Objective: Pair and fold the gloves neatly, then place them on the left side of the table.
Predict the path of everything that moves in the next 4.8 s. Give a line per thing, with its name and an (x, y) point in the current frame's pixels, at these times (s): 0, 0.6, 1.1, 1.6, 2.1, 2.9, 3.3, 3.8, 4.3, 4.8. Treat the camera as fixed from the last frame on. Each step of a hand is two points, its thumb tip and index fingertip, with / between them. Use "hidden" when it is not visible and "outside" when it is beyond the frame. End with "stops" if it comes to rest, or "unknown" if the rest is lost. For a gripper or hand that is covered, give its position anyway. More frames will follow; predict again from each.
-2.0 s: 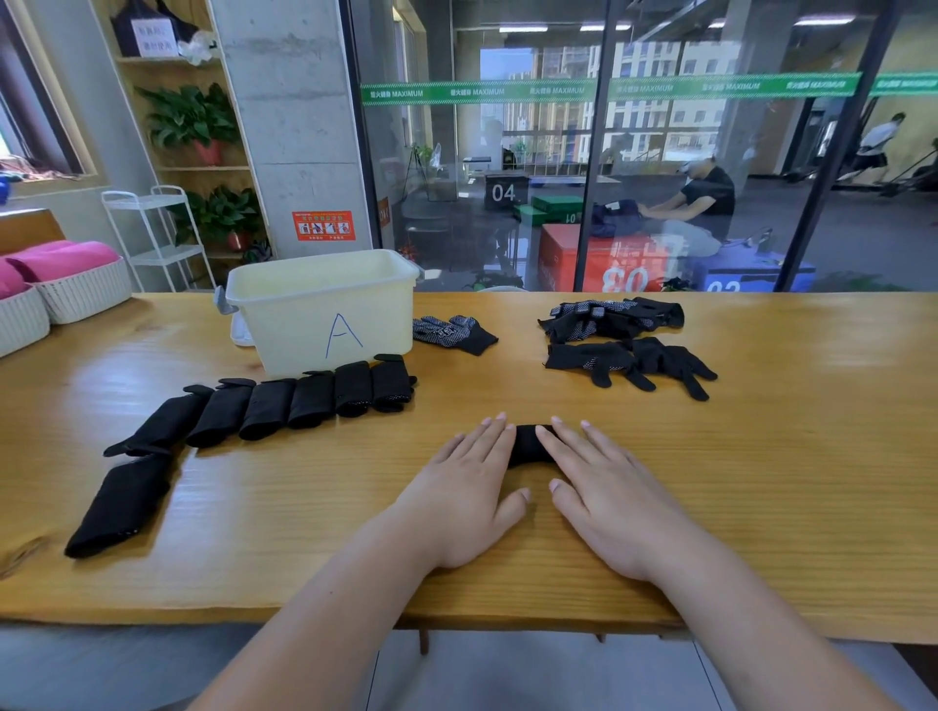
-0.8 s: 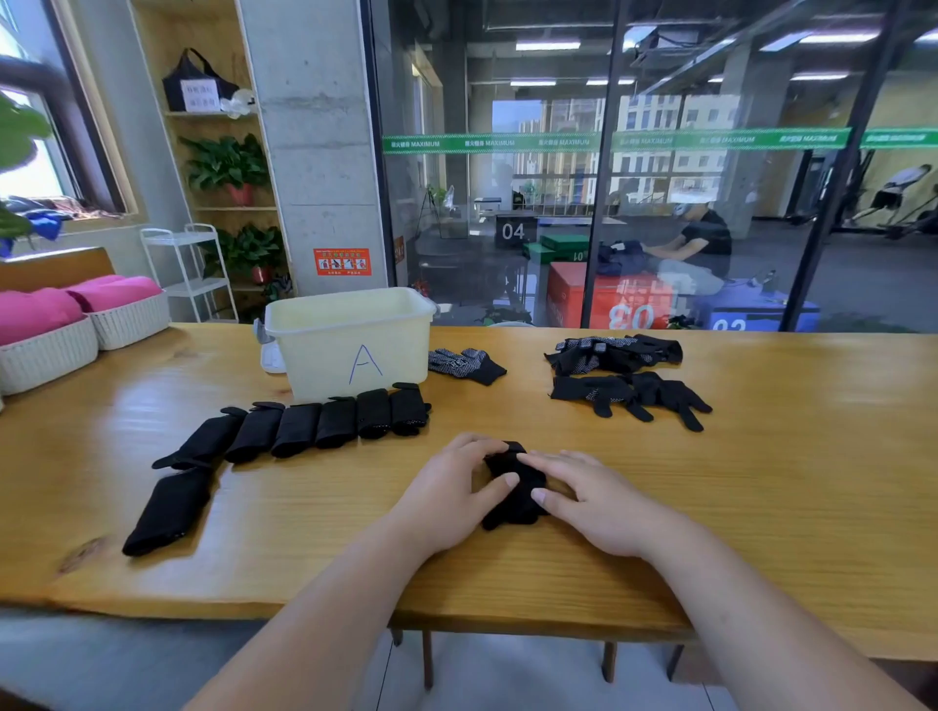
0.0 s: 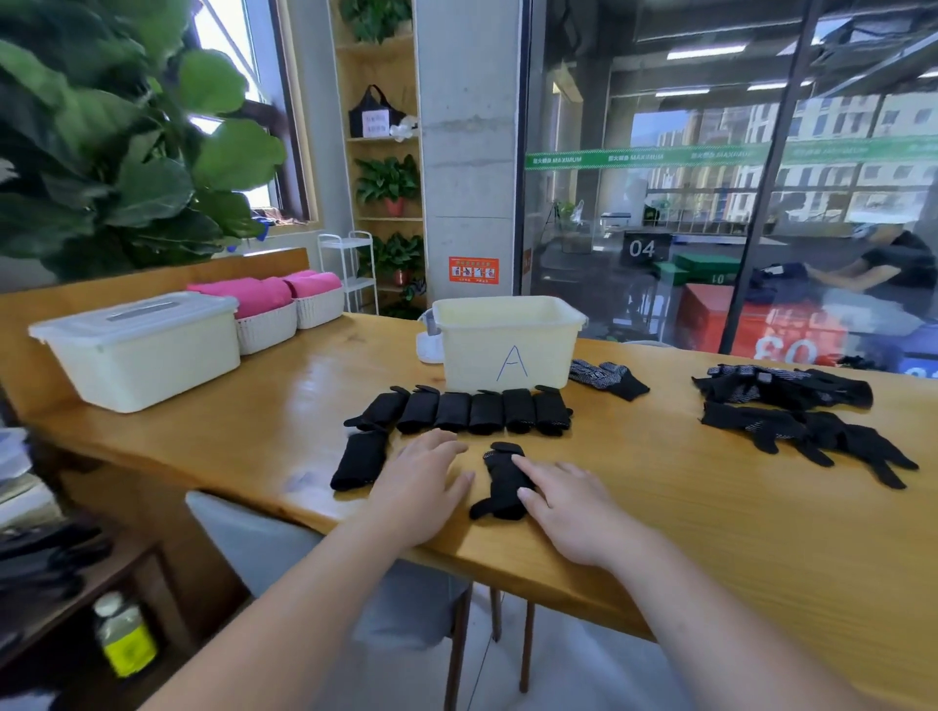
folded black glove pair: (504, 482) (425, 466) (401, 461) (401, 458) (399, 461) stops
black glove with grip dots: (608, 378) (608, 378) (608, 378) (608, 378) (608, 378) (608, 378) (608, 378) (608, 378) (645, 405) (668, 438)
black glove with grip dots: (756, 425) (756, 425) (756, 425) (756, 425) (756, 425) (756, 425) (756, 425) (756, 425) (740, 433) (757, 453)
left hand: (471, 465)/(466, 438) (353, 460)/(365, 440) (358, 441)/(364, 419) (382, 445)/(370, 419) (489, 436)/(474, 400) (687, 475)/(662, 435) (685, 437)/(655, 403) (674, 417)/(646, 395) (688, 455)/(669, 424) (694, 466)/(686, 446)
right hand: (523, 481)/(515, 448) (421, 469)/(436, 436) (395, 459)/(413, 430) (391, 458)/(411, 428) (503, 434)/(519, 408) (723, 474)/(745, 445) (711, 439)/(726, 415) (713, 436)/(726, 414) (725, 448)/(724, 447) (752, 475)/(750, 466)

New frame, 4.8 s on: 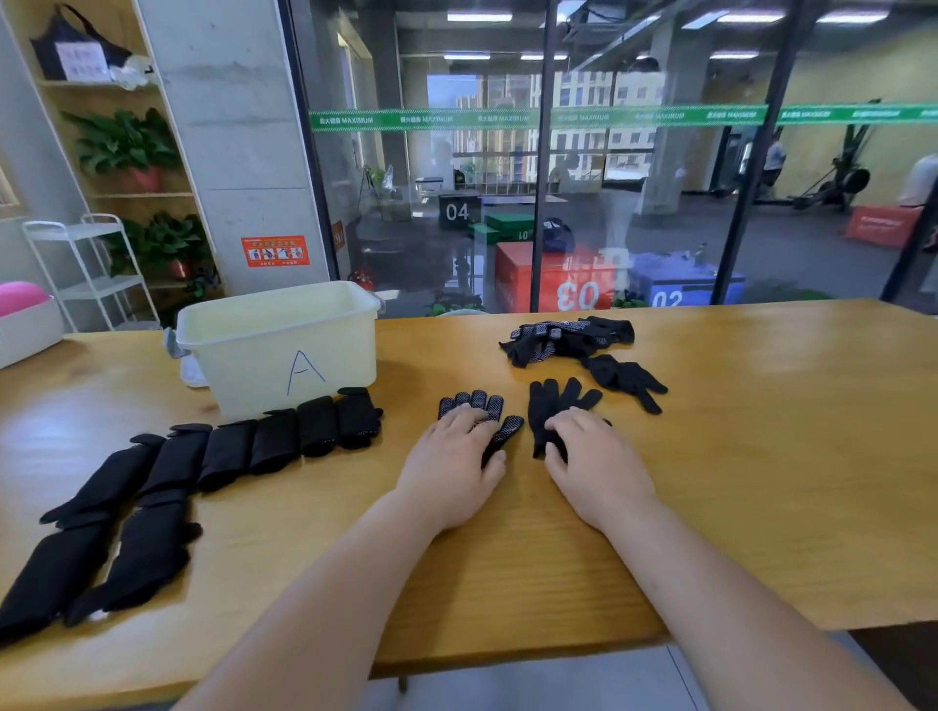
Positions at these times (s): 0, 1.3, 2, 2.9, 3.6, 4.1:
black glove with grip dots: (558, 409) (561, 417) (548, 359) (541, 401) (540, 399) (546, 405)
left hand: (501, 447)/(495, 425) (496, 437)/(494, 414) (477, 423)/(478, 402) (478, 443)/(481, 416) stops
right hand: (552, 440)/(551, 430) (578, 431)/(576, 420) (563, 311)/(542, 279) (520, 438)/(513, 409) (532, 429)/(539, 392) (518, 433)/(531, 400)

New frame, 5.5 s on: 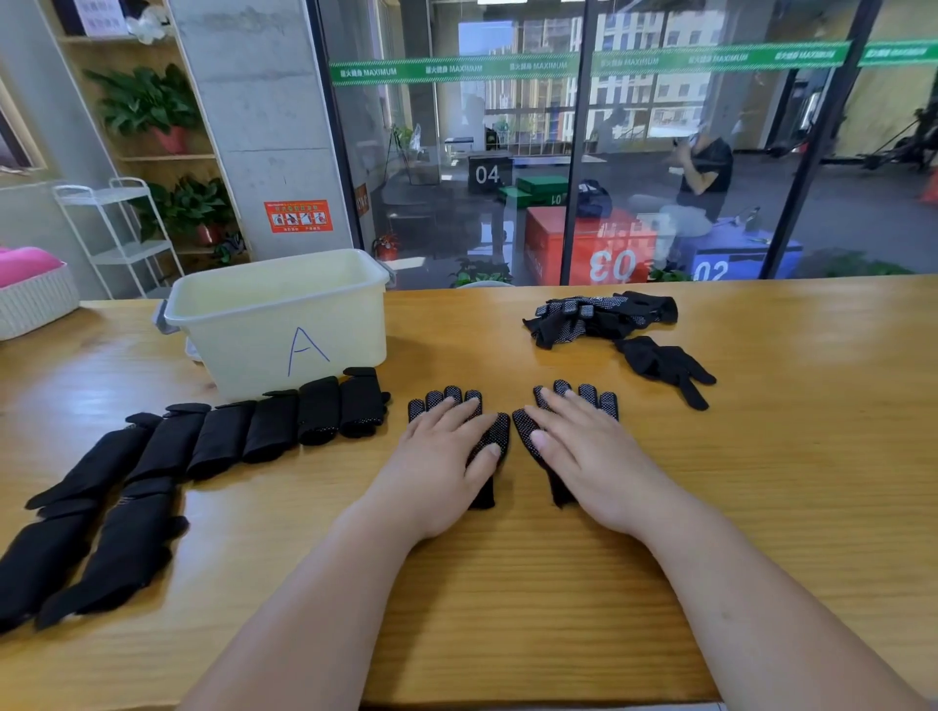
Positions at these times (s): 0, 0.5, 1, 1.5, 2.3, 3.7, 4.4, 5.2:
black glove with grip dots: (462, 432) (461, 443) (478, 434) (563, 424) (620, 424) (514, 426) (504, 430) (509, 433)
left hand: (495, 441)/(496, 406) (469, 457)/(463, 450) (469, 416)/(470, 420) (500, 414)/(505, 415) (522, 469)/(505, 432) (505, 468)/(478, 418) (512, 485)/(462, 386) (514, 484)/(463, 387)
right hand: (536, 431)/(527, 401) (567, 446)/(554, 443) (533, 433)/(530, 427) (603, 384)/(601, 377) (665, 374)/(663, 363) (530, 435)/(518, 428) (531, 456)/(522, 447) (530, 473)/(527, 470)

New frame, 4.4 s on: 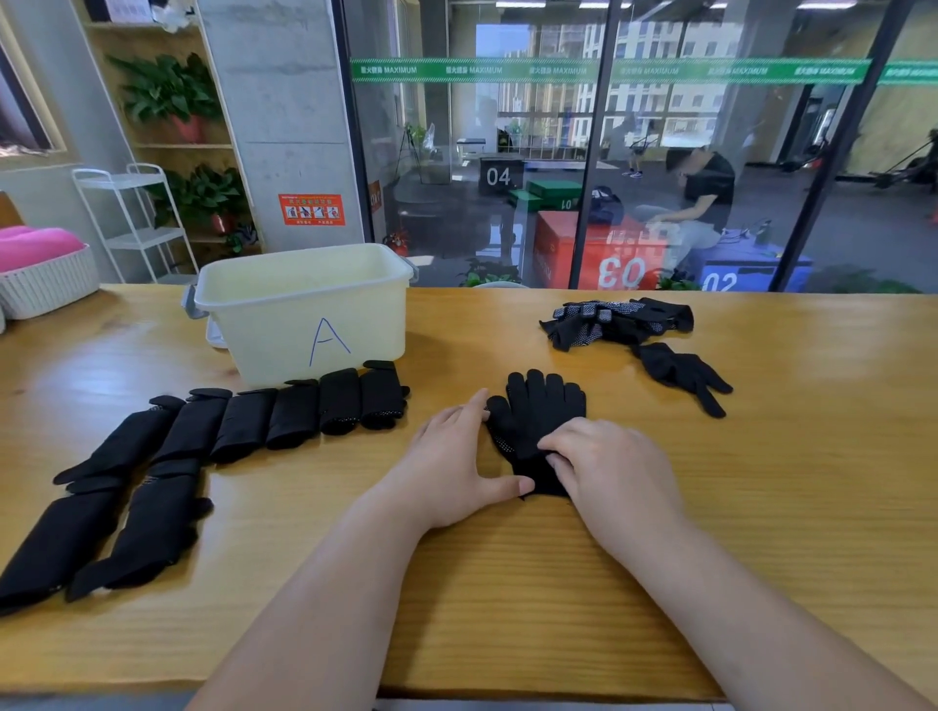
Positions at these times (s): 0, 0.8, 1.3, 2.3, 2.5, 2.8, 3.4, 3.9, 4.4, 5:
left hand: (534, 482)/(485, 383) (536, 481)/(486, 385) (528, 454)/(506, 411) (540, 475)/(503, 401) (521, 446)/(494, 389) (487, 410)/(470, 372) (484, 410)/(476, 387) (520, 455)/(513, 418) (542, 482)/(525, 415) (534, 485)/(526, 464)
right hand: (552, 455)/(543, 446) (552, 471)/(548, 468) (570, 461)/(558, 447) (520, 428)/(534, 392) (516, 405)/(537, 375) (490, 404)/(520, 374) (491, 431)/(518, 392) (544, 459)/(544, 415) (562, 472)/(560, 420) (566, 499)/(567, 477)

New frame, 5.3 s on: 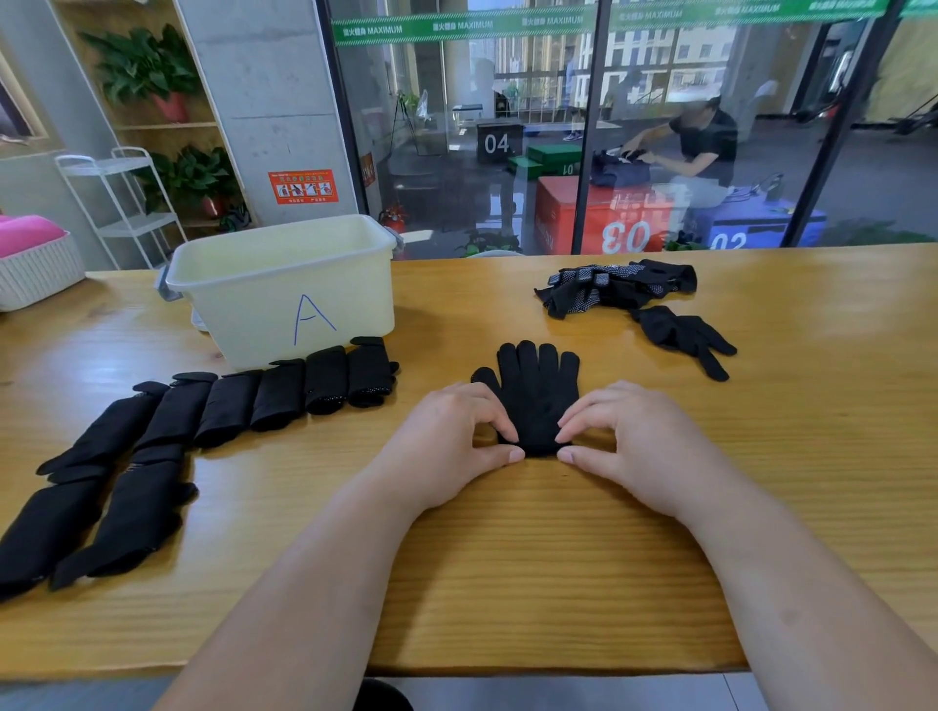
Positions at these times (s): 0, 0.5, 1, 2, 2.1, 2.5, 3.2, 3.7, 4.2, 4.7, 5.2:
left hand: (523, 451)/(517, 441) (519, 444)/(519, 422) (517, 420)/(513, 426) (514, 419)/(520, 412) (518, 419)/(520, 409) (518, 421)/(518, 405) (512, 413)/(516, 394) (523, 423)/(513, 402) (506, 413)/(513, 389) (500, 394)/(498, 385) (524, 419)/(526, 390)
right hand: (560, 452)/(557, 440) (567, 424)/(568, 421) (562, 419)/(564, 406) (568, 413)/(554, 415) (563, 417)/(553, 414) (566, 433)/(550, 405) (567, 413)/(569, 389) (576, 415)/(556, 401) (571, 419)/(563, 381) (577, 400)/(581, 382) (604, 395)/(585, 385)

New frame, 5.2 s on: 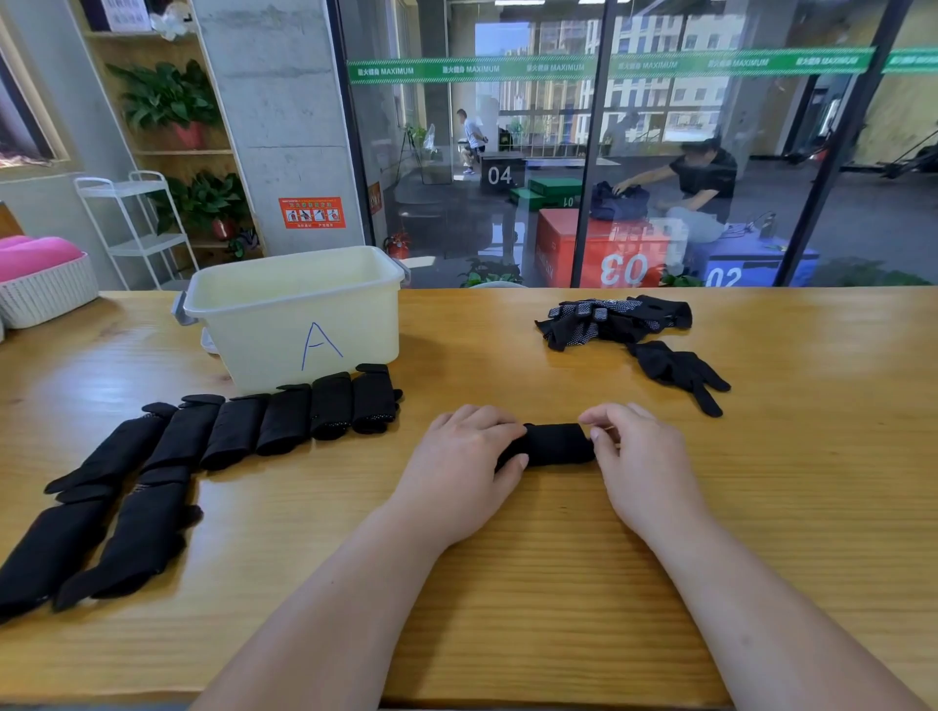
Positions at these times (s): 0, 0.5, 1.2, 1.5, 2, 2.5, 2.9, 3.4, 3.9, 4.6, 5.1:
black glove with grip dots: (550, 444) (538, 443) (534, 449) (525, 470) (467, 485) (318, 524) (231, 531) (190, 532) (178, 535) (189, 533) (197, 531)
black glove with grip dots: (550, 444) (538, 443) (534, 449) (525, 470) (467, 485) (318, 524) (231, 531) (190, 532) (178, 535) (189, 533) (197, 531)
left hand: (524, 450)/(527, 421) (520, 475)/(522, 412) (537, 469)/(519, 411) (518, 453)/(511, 412) (448, 497)/(433, 433) (277, 549)/(269, 482) (197, 562)/(178, 495) (167, 543)/(159, 489) (129, 524)/(115, 487) (257, 458)/(227, 415) (515, 436)/(478, 394)
right hand: (602, 429)/(584, 418) (542, 467)/(556, 410) (561, 440)/(539, 423) (549, 457)/(534, 433) (487, 479)/(473, 438) (331, 515)/(333, 467) (239, 522)/(255, 473) (197, 519)/(222, 472) (192, 520)/(218, 470) (281, 448)/(307, 403) (544, 427)/(561, 392)

